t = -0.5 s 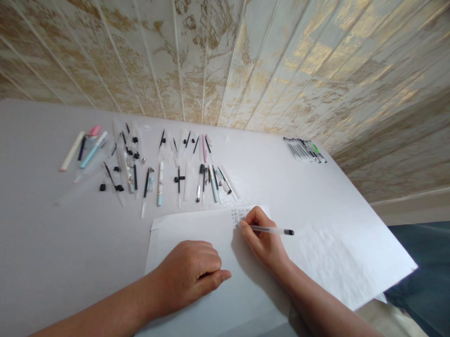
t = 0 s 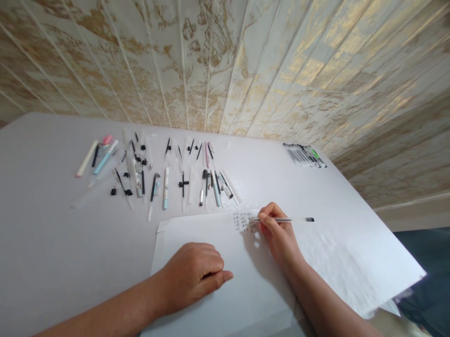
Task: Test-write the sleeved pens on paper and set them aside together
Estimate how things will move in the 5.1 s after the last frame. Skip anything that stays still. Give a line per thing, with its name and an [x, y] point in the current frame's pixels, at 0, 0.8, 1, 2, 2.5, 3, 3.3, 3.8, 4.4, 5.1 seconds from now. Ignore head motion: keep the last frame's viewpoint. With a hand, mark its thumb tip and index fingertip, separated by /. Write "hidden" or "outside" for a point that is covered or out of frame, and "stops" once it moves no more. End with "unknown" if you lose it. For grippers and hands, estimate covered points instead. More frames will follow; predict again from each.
clear gel pen with black end: [284, 220] [253, 174] [238, 160] [236, 219] [229, 232] [242, 201] [237, 202] stops
left hand: [231, 274]/[206, 281] [228, 255]/[208, 284] [229, 257]/[207, 285] [202, 207]/[203, 211] [205, 209]/[202, 217] [203, 210]/[199, 217] [203, 210]/[201, 218] [203, 211]/[201, 217] [203, 211]/[201, 218] [204, 213]/[202, 221]
right hand: [260, 214]/[265, 222] [243, 167]/[239, 167] [234, 155]/[230, 155] [216, 203]/[214, 210] [209, 211]/[204, 217] [228, 188]/[206, 198] [215, 202]/[219, 205] [213, 204]/[220, 208] [211, 204]/[219, 208] [211, 207]/[218, 210]

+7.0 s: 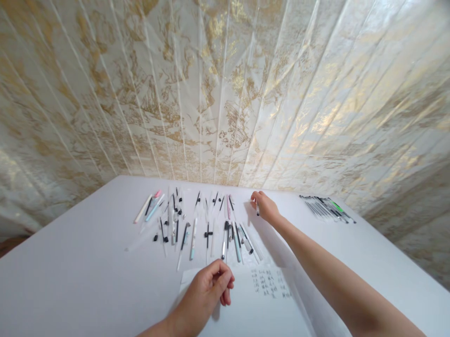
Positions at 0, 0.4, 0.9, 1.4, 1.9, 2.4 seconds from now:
clear gel pen with black end: [257, 206] [267, 286] [275, 255] [266, 264] [257, 261] [256, 261]
left hand: [233, 268]/[231, 286] [235, 271]/[239, 268] [232, 267]/[229, 270] [235, 273]/[231, 272] [233, 274]/[236, 269] [233, 269]/[238, 266]
right hand: [251, 202]/[251, 202] [237, 271]/[237, 270] [261, 242]/[246, 250] [246, 258]/[253, 266] [257, 246]/[248, 255] [259, 244]/[257, 261]

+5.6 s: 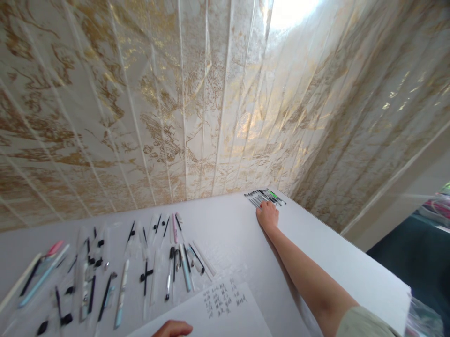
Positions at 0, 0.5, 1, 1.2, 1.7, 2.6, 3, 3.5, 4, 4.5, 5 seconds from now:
black ink refill: [179, 224] [179, 224] [179, 224] [179, 224] [179, 224] [179, 224] [179, 224] [179, 224] [179, 224] [187, 229] [187, 296]
right hand: [259, 208]/[261, 207] [259, 207]/[262, 202] [257, 206]/[259, 199] [249, 211]/[248, 212] [246, 213]/[246, 217] [185, 223]/[184, 225] [164, 295]/[162, 298] [167, 300]/[160, 304] [180, 231]/[184, 225] [195, 234]/[194, 235] [207, 287]/[204, 289]

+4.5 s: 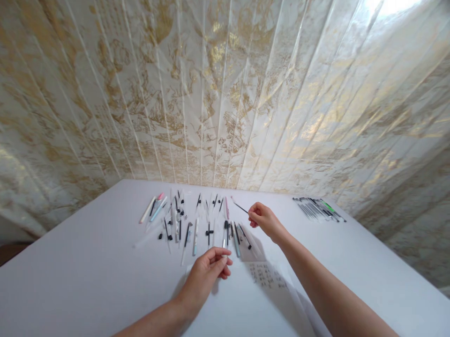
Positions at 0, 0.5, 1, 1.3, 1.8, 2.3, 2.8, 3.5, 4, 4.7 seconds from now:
pink pen barrel: [227, 208] [227, 208] [227, 208] [227, 208] [227, 208] [227, 208] [229, 202] [278, 250] stops
black ink refill: [242, 209] [243, 254] [244, 257] [244, 261] [240, 264] [238, 266] [238, 266] [230, 251] stops
left hand: [230, 256]/[231, 254] [228, 254]/[231, 253] [232, 257]/[231, 256] [234, 260]/[231, 262] [234, 262]/[232, 263] [234, 261]/[231, 265] [233, 260]/[231, 263] [227, 249]/[225, 252] stops
right hand: [249, 214]/[247, 215] [261, 254]/[256, 256] [262, 256]/[257, 259] [260, 259]/[254, 261] [253, 262]/[250, 266] [236, 219]/[237, 219] [234, 207]/[236, 205] [297, 247]/[292, 249] stops

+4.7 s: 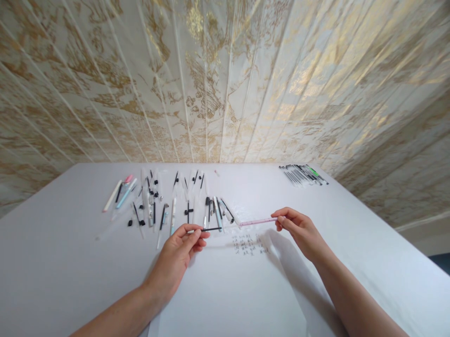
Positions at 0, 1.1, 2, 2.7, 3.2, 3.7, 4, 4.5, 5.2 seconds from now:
pink pen barrel: [258, 222] [257, 223] [227, 236] [226, 238] stops
left hand: [201, 229]/[201, 231] [201, 229]/[200, 231] [203, 236]/[204, 229] [202, 235]/[200, 236] [203, 235]/[202, 237] [203, 235]/[201, 237] [203, 235]/[201, 238] [205, 236]/[203, 236] [206, 237]/[205, 237]
right hand: [278, 217]/[273, 218] [278, 216]/[271, 219] [249, 235]/[247, 238] [247, 238]/[247, 239] [249, 235]/[251, 248] [249, 234]/[251, 248] [249, 237]/[249, 248] [247, 239]/[248, 245] [245, 242]/[247, 248]

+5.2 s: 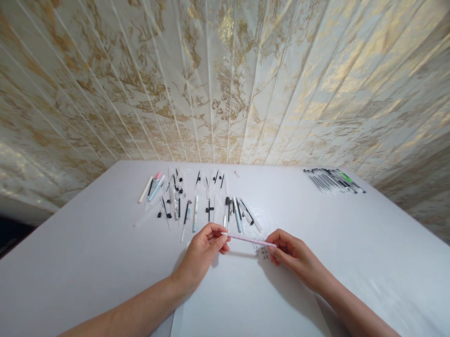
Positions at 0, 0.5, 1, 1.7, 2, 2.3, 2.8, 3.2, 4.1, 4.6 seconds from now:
pink pen barrel: [250, 240] [249, 240] [248, 240] [250, 243] [250, 249] [249, 251] [254, 260] [258, 271] [307, 267] [308, 258]
left hand: [228, 235]/[227, 235] [229, 235]/[227, 236] [229, 236]/[228, 236] [228, 235]/[227, 237] [229, 235]/[228, 238] [228, 235]/[227, 240] [233, 245]/[234, 246] [231, 245]/[233, 247] [228, 241]/[232, 239] [248, 284]/[250, 294]
right hand: [267, 245]/[269, 251] [268, 245]/[271, 256] [267, 244]/[270, 256] [264, 204]/[263, 208] [236, 175]/[239, 173] [235, 174]/[237, 171] [241, 239]/[242, 239] [232, 250]/[238, 249] [284, 246]/[276, 244] [289, 240]/[280, 235]

